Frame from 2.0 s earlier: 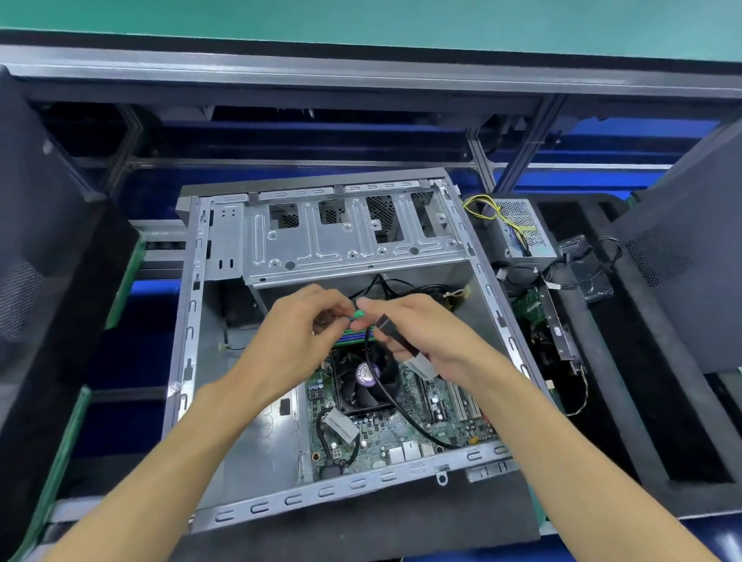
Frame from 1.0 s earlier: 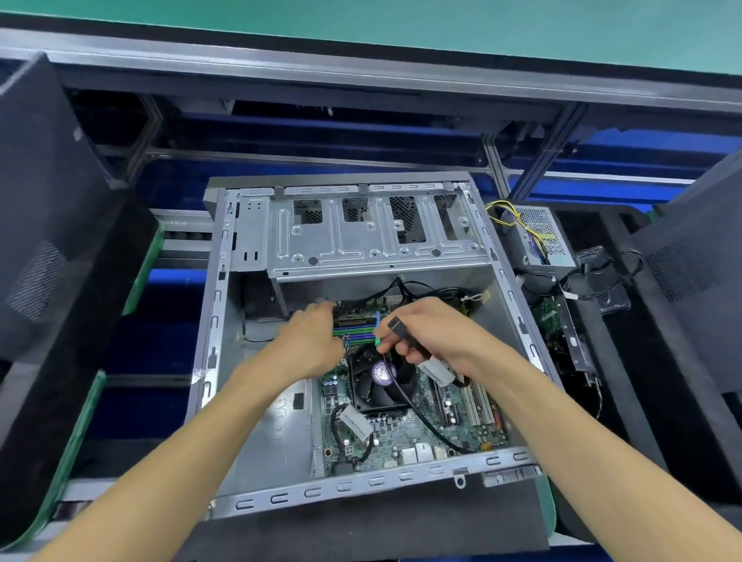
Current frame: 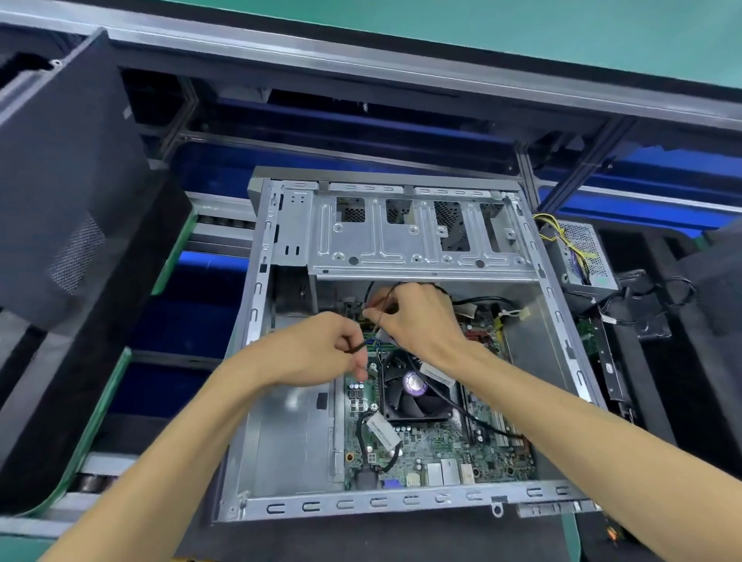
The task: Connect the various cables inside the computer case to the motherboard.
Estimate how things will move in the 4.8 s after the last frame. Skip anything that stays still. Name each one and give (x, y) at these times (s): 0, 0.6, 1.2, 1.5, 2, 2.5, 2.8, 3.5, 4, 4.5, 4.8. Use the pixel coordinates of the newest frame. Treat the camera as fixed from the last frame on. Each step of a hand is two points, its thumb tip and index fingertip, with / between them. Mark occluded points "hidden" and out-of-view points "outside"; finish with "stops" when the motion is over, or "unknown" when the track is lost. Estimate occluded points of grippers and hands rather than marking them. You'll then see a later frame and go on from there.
black cable with orange connector: (441, 396) (441, 396) (441, 396) (441, 396) (441, 396) (453, 422) (412, 376) (472, 283) (451, 309) (463, 311) (428, 339)
black SATA cable with white label: (438, 373) (433, 355) (435, 358) (434, 358) (435, 358) (487, 374) (504, 339) (518, 311) (541, 294) (544, 290) (520, 300)
left hand: (346, 361)/(363, 367) (344, 381)/(364, 358) (342, 381)/(361, 364) (343, 381)/(360, 366) (346, 365)/(360, 358) (469, 375)/(482, 365) (493, 449)/(504, 440) (465, 275)/(489, 295) (527, 329)/(528, 301) (546, 354)/(536, 320) (549, 425)/(532, 414)
right hand: (364, 308)/(371, 309) (346, 311)/(357, 311) (350, 308)/(354, 304) (348, 312)/(354, 307) (351, 311)/(353, 307) (457, 303)/(439, 312) (534, 301)/(520, 316) (570, 299)/(548, 285) (556, 308)/(543, 309) (582, 300)/(556, 302) (603, 362)/(592, 344)

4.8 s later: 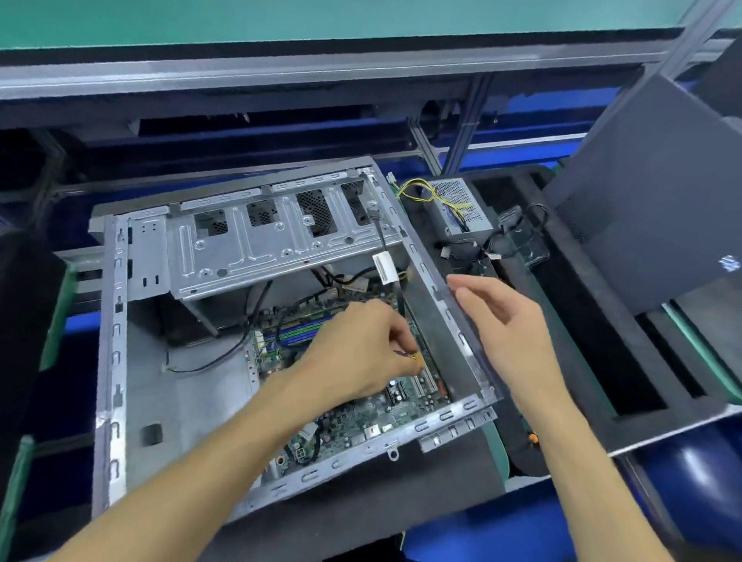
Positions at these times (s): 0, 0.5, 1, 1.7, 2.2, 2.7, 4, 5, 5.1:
black cable with orange connector: (327, 323) (317, 359) stops
left hand: (428, 365)/(412, 360) (444, 388)/(431, 378) (439, 383)/(431, 381) (444, 387)/(434, 386) (440, 384)/(440, 379) (441, 387)/(433, 383) (444, 385)/(430, 385) (445, 386)/(438, 383) (445, 386)/(437, 383)
right hand: (457, 294)/(444, 282) (480, 325)/(458, 302) stops

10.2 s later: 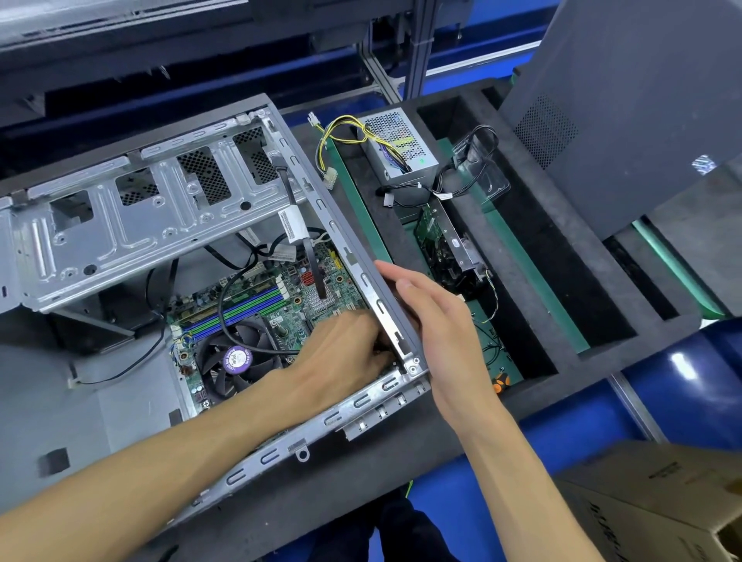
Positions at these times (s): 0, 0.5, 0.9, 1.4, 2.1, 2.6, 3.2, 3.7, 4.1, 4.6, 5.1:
left hand: (383, 346)/(381, 343) (379, 348)/(373, 351) (377, 349)/(363, 354) (381, 346)/(376, 351) (384, 342)/(381, 342) (388, 346)/(379, 362) (388, 346)/(369, 350) (387, 352)/(370, 350) (384, 349)/(373, 348) (387, 339)/(381, 338) (380, 343)/(370, 350)

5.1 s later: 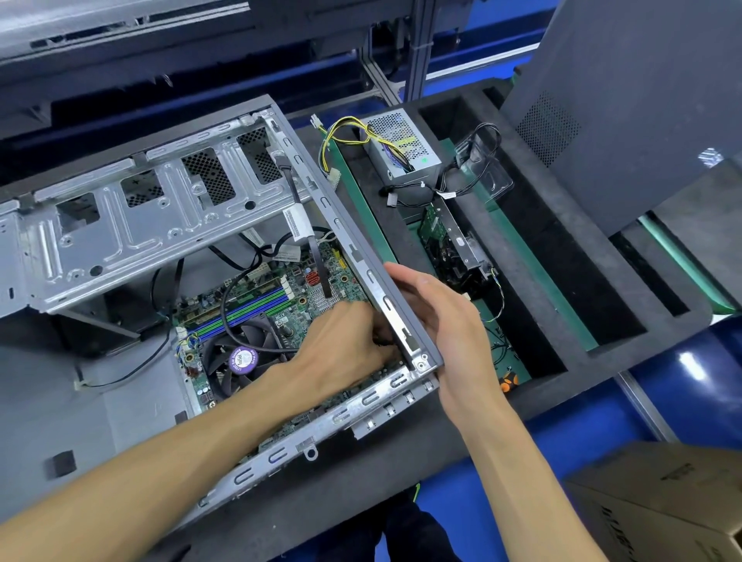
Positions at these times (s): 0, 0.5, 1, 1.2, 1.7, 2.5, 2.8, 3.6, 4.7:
black cable with orange connector: (249, 346) (250, 345) (251, 346) (249, 346) (252, 344) (239, 339) (236, 338) (244, 343) (247, 342)
left hand: (387, 342)/(377, 348) (392, 347)/(380, 351) (385, 344)/(369, 351) (384, 344)/(368, 349) (391, 344)/(374, 349) (399, 346)/(397, 333) (395, 352)/(394, 345) (392, 353)/(380, 355) (394, 351)/(388, 351)

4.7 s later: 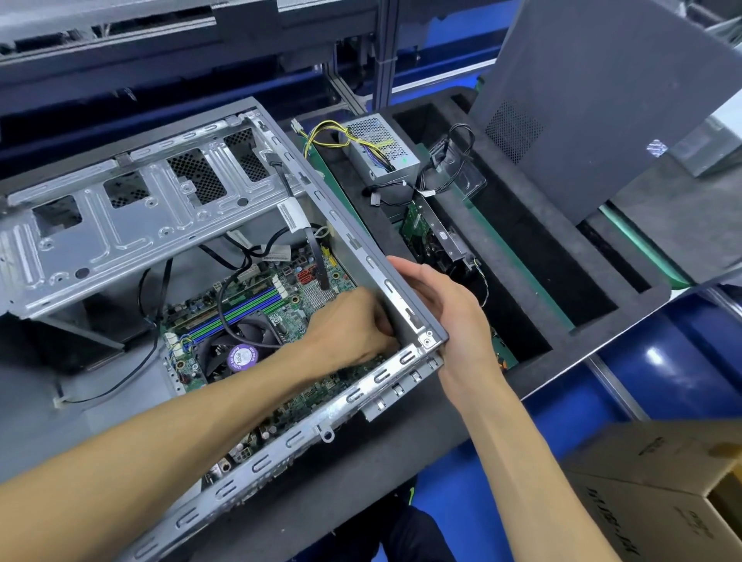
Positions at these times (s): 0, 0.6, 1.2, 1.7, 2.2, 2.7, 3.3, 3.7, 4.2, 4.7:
black cable with orange connector: (245, 341) (245, 341) (248, 339) (305, 345) (243, 338) (276, 291) (259, 313) (298, 309) (297, 335) (277, 320)
black SATA cable with white label: (293, 214) (293, 214) (293, 214) (293, 214) (293, 214) (293, 214) (293, 214) (293, 214) (262, 280) (302, 330)
left hand: (392, 341)/(387, 340) (392, 335)/(384, 321) (393, 329)/(383, 321) (331, 312)/(336, 305) (231, 326)/(229, 310) (251, 291)/(258, 268) (228, 269)/(228, 262) (263, 279)/(250, 265) (258, 293)/(253, 272) (262, 284)/(260, 277)
right hand: (415, 268)/(385, 258) (412, 271)/(384, 260) (411, 268)/(382, 259) (380, 204)/(351, 202) (253, 314)/(256, 330) (325, 311)/(339, 331) (267, 327)/(305, 340) (322, 222)/(317, 235) (299, 284)/(288, 297) (312, 316)/(334, 332)

